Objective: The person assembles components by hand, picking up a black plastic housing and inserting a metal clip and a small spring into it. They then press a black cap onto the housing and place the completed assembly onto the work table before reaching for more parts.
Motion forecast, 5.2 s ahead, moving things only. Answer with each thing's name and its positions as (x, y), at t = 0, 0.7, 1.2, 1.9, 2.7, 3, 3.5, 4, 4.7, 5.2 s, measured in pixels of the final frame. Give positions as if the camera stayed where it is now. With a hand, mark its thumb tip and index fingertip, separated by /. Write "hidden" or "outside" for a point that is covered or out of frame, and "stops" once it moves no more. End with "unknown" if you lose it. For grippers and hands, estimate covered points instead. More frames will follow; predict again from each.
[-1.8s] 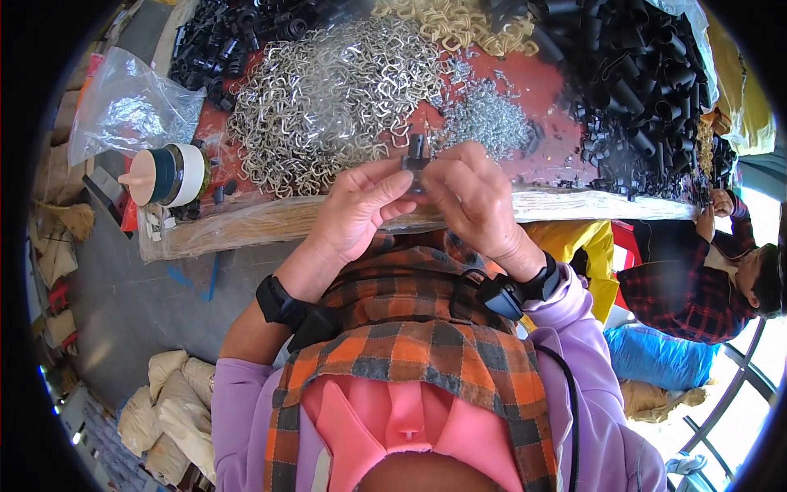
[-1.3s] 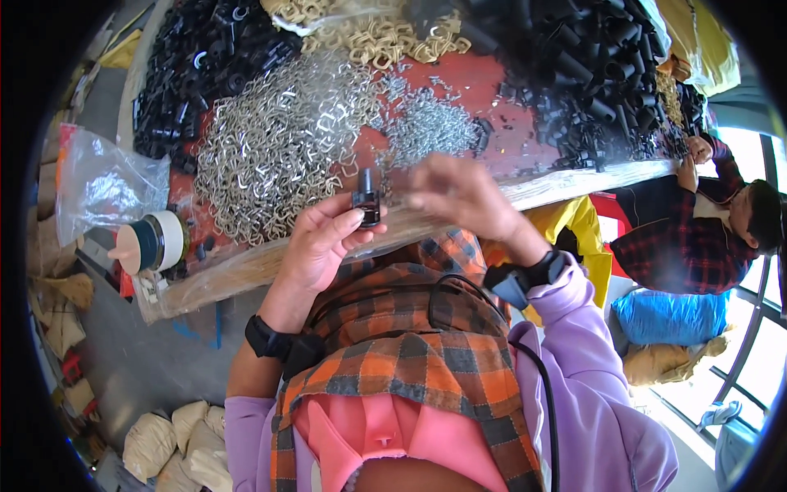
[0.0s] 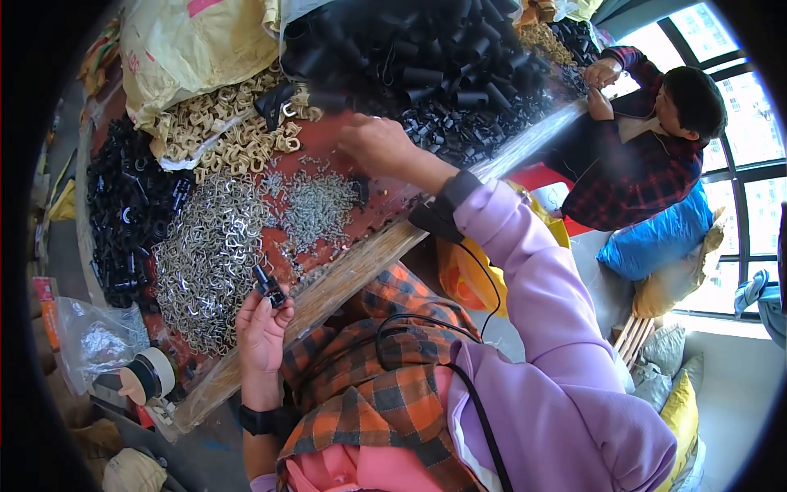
black plastic housing with stem: (269, 288) (264, 286) (255, 290) (230, 308) (230, 305) (232, 302) (233, 315) (229, 320) (231, 312) (230, 308)
left hand: (263, 300)/(267, 283) (259, 298)/(263, 284) (252, 302)/(254, 284) (227, 320)/(230, 300) (227, 312)/(229, 296) (231, 313)/(233, 295) (235, 324)/(235, 305) (233, 328)/(234, 306) (236, 347)/(245, 319) (237, 337)/(243, 306)
right hand: (344, 147)/(350, 144) (372, 173)/(366, 150) (424, 178)/(422, 160) (478, 188)/(483, 174) (500, 197)/(508, 185) (544, 165)/(552, 157) (545, 163)/(548, 158) (545, 159)/(547, 159) (566, 155)/(563, 163) (560, 152)/(559, 157)

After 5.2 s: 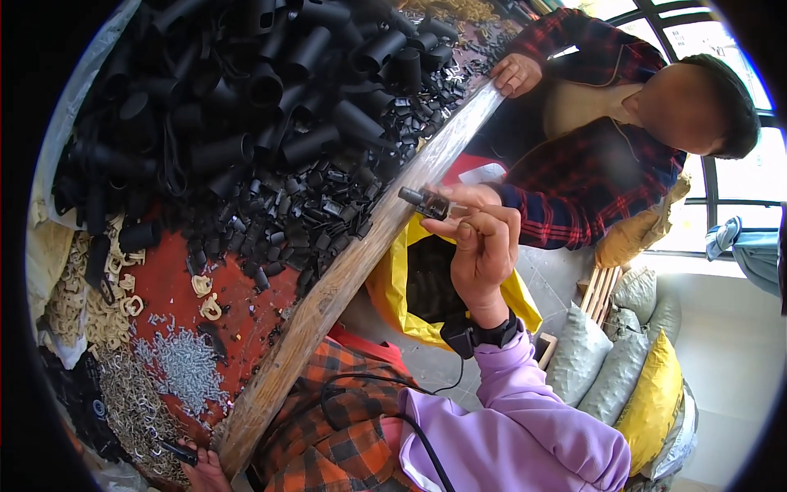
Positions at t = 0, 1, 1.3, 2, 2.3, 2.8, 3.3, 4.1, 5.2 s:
black plastic housing with stem: (181, 453) (186, 464) (183, 462) (182, 462) (181, 459) (182, 454) (182, 447) (195, 453) (197, 458)
right hand: (466, 218)/(466, 220) (454, 207)/(457, 206) (450, 208)/(452, 207) (439, 207)/(458, 201) (444, 203)/(462, 197) (461, 207)/(468, 209) (419, 253)/(423, 255) (288, 350)/(291, 351) (148, 366)/(149, 360)

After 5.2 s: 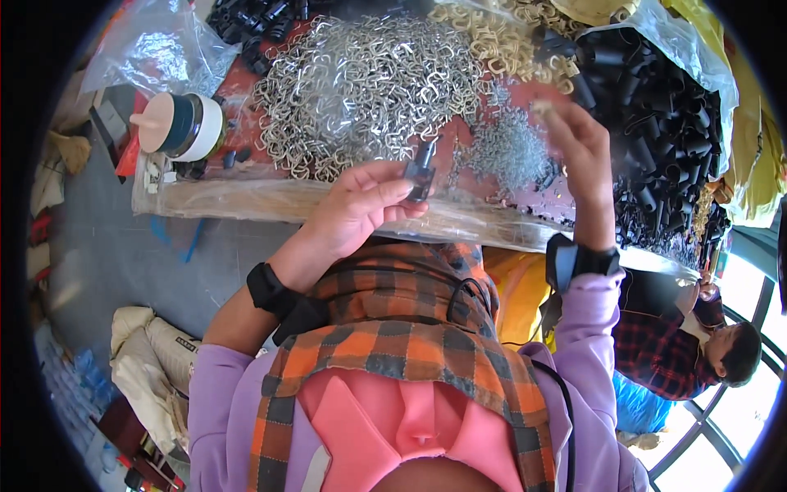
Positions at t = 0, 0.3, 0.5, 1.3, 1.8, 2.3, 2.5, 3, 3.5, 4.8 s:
black plastic housing with stem: (419, 172) (442, 203) (450, 216) (427, 180) (418, 179) (403, 174) (402, 174) (403, 171) (404, 174) (468, 200)
tan plastic clip: (541, 109) (468, 222) (452, 231) (425, 188) (416, 186) (399, 181) (399, 180) (400, 177) (401, 182) (466, 213)
left hand: (401, 185)/(421, 172) (422, 214)/(442, 199) (427, 225)/(447, 210) (414, 182)/(430, 183) (407, 181)/(422, 179) (391, 175)/(410, 168) (392, 176)/(409, 166) (396, 174)/(411, 163) (396, 178)/(411, 166) (459, 208)/(467, 201)
right hand: (546, 117)/(539, 114) (491, 216)/(484, 212) (474, 230)/(473, 225) (588, 202)/(595, 199) (583, 200)/(588, 197) (579, 200)/(588, 198) (574, 200)/(583, 198) (583, 202)/(591, 193) (591, 204)/(597, 199) (517, 228)/(516, 212)

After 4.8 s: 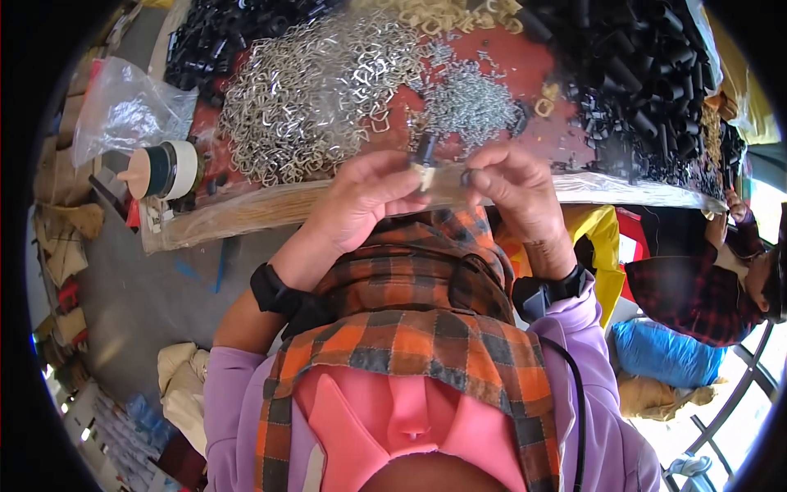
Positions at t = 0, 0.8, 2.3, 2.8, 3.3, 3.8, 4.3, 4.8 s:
black plastic housing with stem: (422, 164) (420, 180) (368, 163) (396, 142) (406, 184) (409, 165) (407, 150) hidden
tan plastic clip: (423, 177) (417, 178) (366, 173) (384, 148) (405, 183) (410, 161) (401, 149) hidden
small black plastic cap: (467, 178) (429, 187) hidden hidden hidden hidden hidden hidden
black tube handle with strap: hidden hidden hidden (578, 121) (436, 185) (444, 179) (439, 181) (434, 171)
left hand: (411, 173)/(424, 165) (416, 182)/(435, 177) (356, 169)/(368, 158) (372, 147)/(388, 135) (413, 188)/(417, 174) (426, 176)/(427, 151) (425, 170)/(421, 115) (420, 156)/(411, 116)
right hand: (481, 179)/(475, 162) (432, 192)/(434, 167) (661, 110)/(673, 102) (595, 103)/(556, 87) (434, 158)/(416, 151) (458, 135)/(430, 132) (436, 220)/(403, 119) (403, 199)/(402, 116)

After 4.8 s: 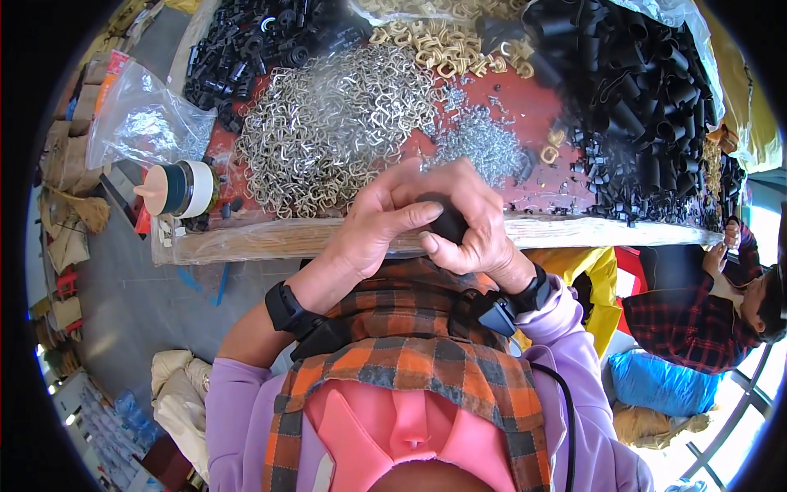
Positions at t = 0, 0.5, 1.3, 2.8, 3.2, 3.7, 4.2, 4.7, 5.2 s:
black tube handle with strap: (445, 221) (430, 214) (427, 218) (409, 215) (409, 230) (418, 228) (434, 220) (444, 201) (384, 198)
left hand: (433, 207)/(425, 163) (429, 235)/(423, 159) (422, 219)/(415, 171) (422, 234)/(424, 180) (428, 250)/(443, 200) (431, 247)/(440, 210) (434, 242)/(448, 207) (446, 225)/(456, 190) (387, 209)/(411, 179)
right hand: (416, 248)/(420, 170) (407, 227)/(421, 167) (407, 251)/(428, 182) (458, 254)/(457, 179) (459, 315)/(430, 267) (451, 279)/(434, 244) (491, 283)/(461, 252) (508, 265)/(468, 236) (584, 225)/(544, 191)

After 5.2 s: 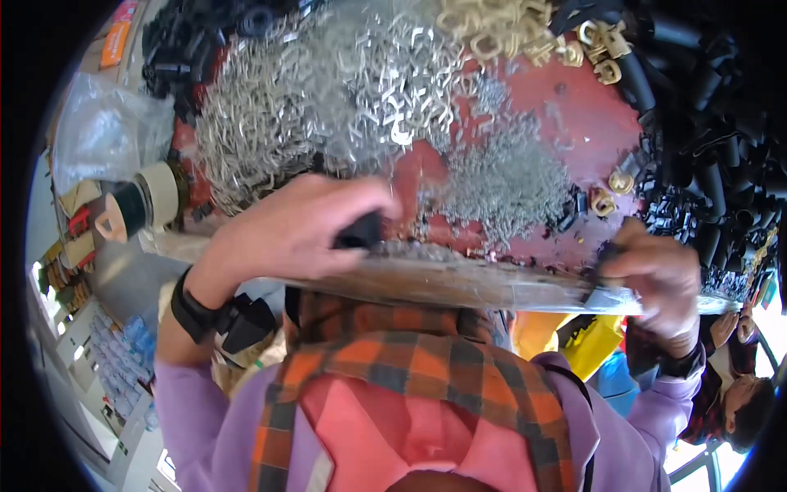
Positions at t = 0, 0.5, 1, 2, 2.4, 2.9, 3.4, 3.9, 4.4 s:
black plastic housing with stem: (609, 258) (550, 208) (408, 166) (326, 200) (327, 211) (343, 202) (359, 223) (388, 265) (369, 222)
tan plastic clip: hidden (571, 213) (433, 180) (320, 182) (337, 220) (349, 220) (364, 245) (362, 238) (361, 233)
small black plastic cap: hidden (440, 137) (440, 137) (440, 137) (443, 140) (428, 155) (395, 241) (398, 261) hidden
black tube handle with strap: (359, 230) (423, 201) (417, 200) (407, 198) (407, 198) (407, 198) (409, 199) stops
left hand: (360, 249)/(396, 211) (427, 218)/(458, 165) (418, 194)/(452, 141) (288, 185)/(339, 182) (308, 219)/(343, 188) (320, 215)/(351, 168) (352, 261)/(379, 193) (374, 259)/(404, 219) (351, 237)/(380, 210)
right hand: (598, 356)/(573, 288) (652, 282)/(591, 200) (563, 365)/(470, 249) (462, 282)/(462, 264) (482, 154)/(467, 134) (431, 184)/(425, 161) (408, 266)/(390, 262) (383, 282)/(401, 247) (448, 211)/(437, 170)

